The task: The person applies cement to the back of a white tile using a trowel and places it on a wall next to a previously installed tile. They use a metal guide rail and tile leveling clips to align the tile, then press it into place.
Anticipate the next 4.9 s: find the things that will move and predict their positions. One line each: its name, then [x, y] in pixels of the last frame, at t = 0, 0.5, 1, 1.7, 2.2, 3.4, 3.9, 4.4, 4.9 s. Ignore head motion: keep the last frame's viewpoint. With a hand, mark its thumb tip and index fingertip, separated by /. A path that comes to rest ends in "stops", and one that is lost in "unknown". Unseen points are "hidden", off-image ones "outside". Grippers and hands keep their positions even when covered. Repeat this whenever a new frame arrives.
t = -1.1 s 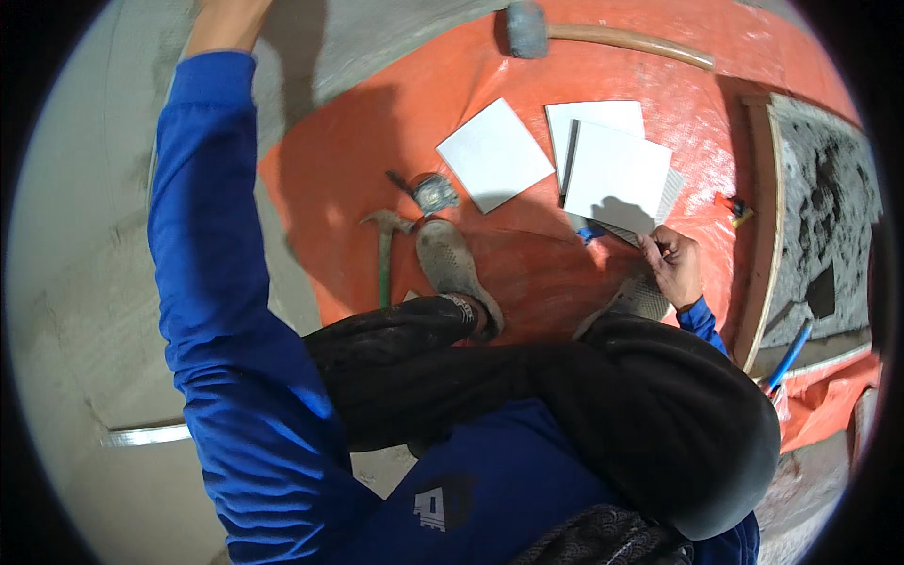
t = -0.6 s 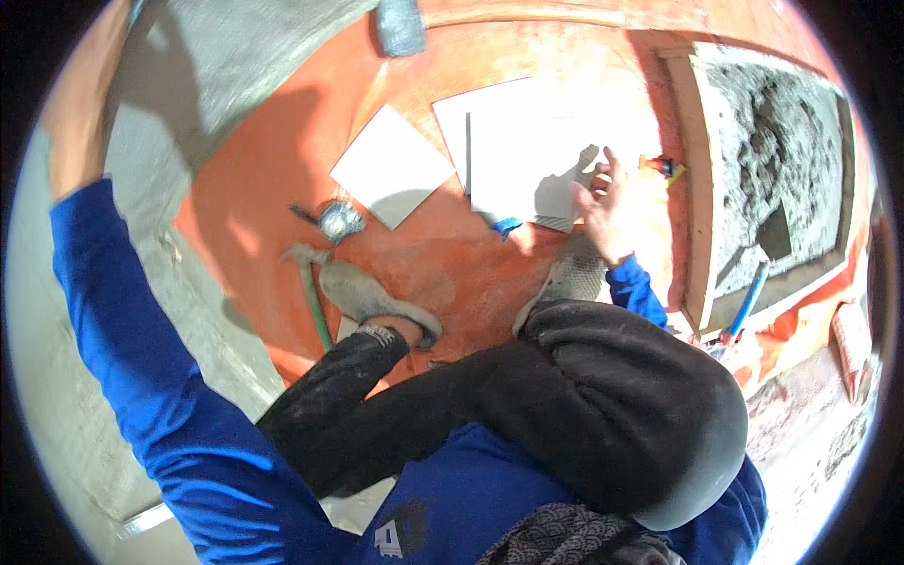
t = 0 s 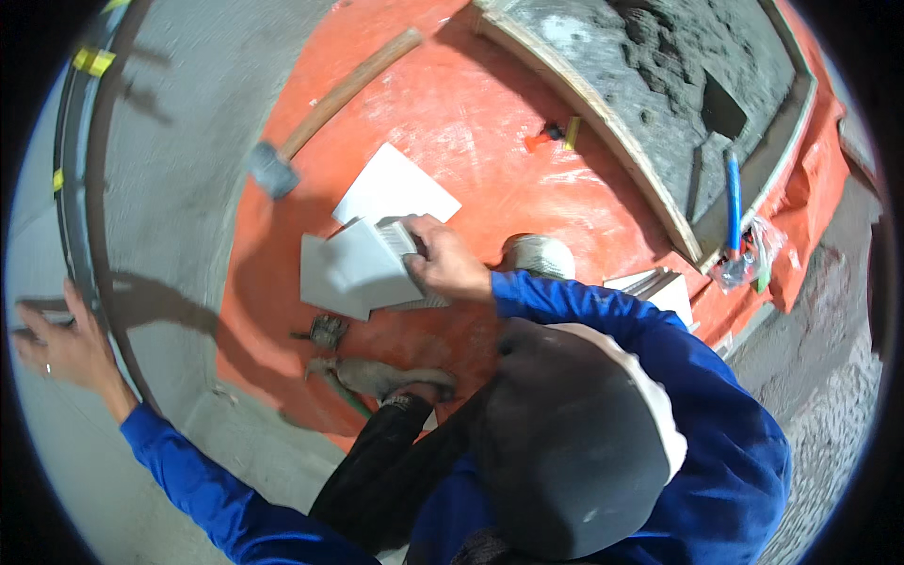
small stack of white tiles: [370, 264] [381, 249] stops
yellow tile spacer wedge: [571, 133] [571, 133] [571, 133] [571, 133] [571, 133] [555, 156] [562, 156] [565, 152] [463, 133]
right hand: [416, 253]/[402, 225] [456, 202]/[443, 181] [541, 157]/[550, 136] [547, 249]/[554, 235] [617, 343]/[612, 342] [566, 171]/[556, 145] [575, 154]/[570, 146] [576, 153]/[577, 148] [567, 151]/[574, 151]

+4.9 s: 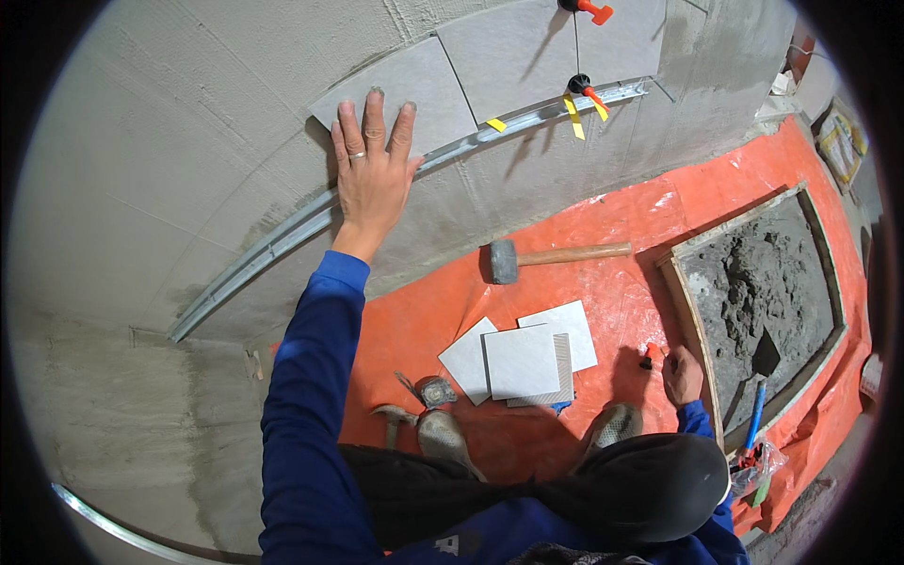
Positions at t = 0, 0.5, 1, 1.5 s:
yellow tile spacer wedge: [636, 318] [569, 214] [483, 208] [439, 174]
right hand: [669, 357]/[673, 359] [587, 216]/[591, 211] [502, 211]/[500, 207] [449, 187]/[463, 138]

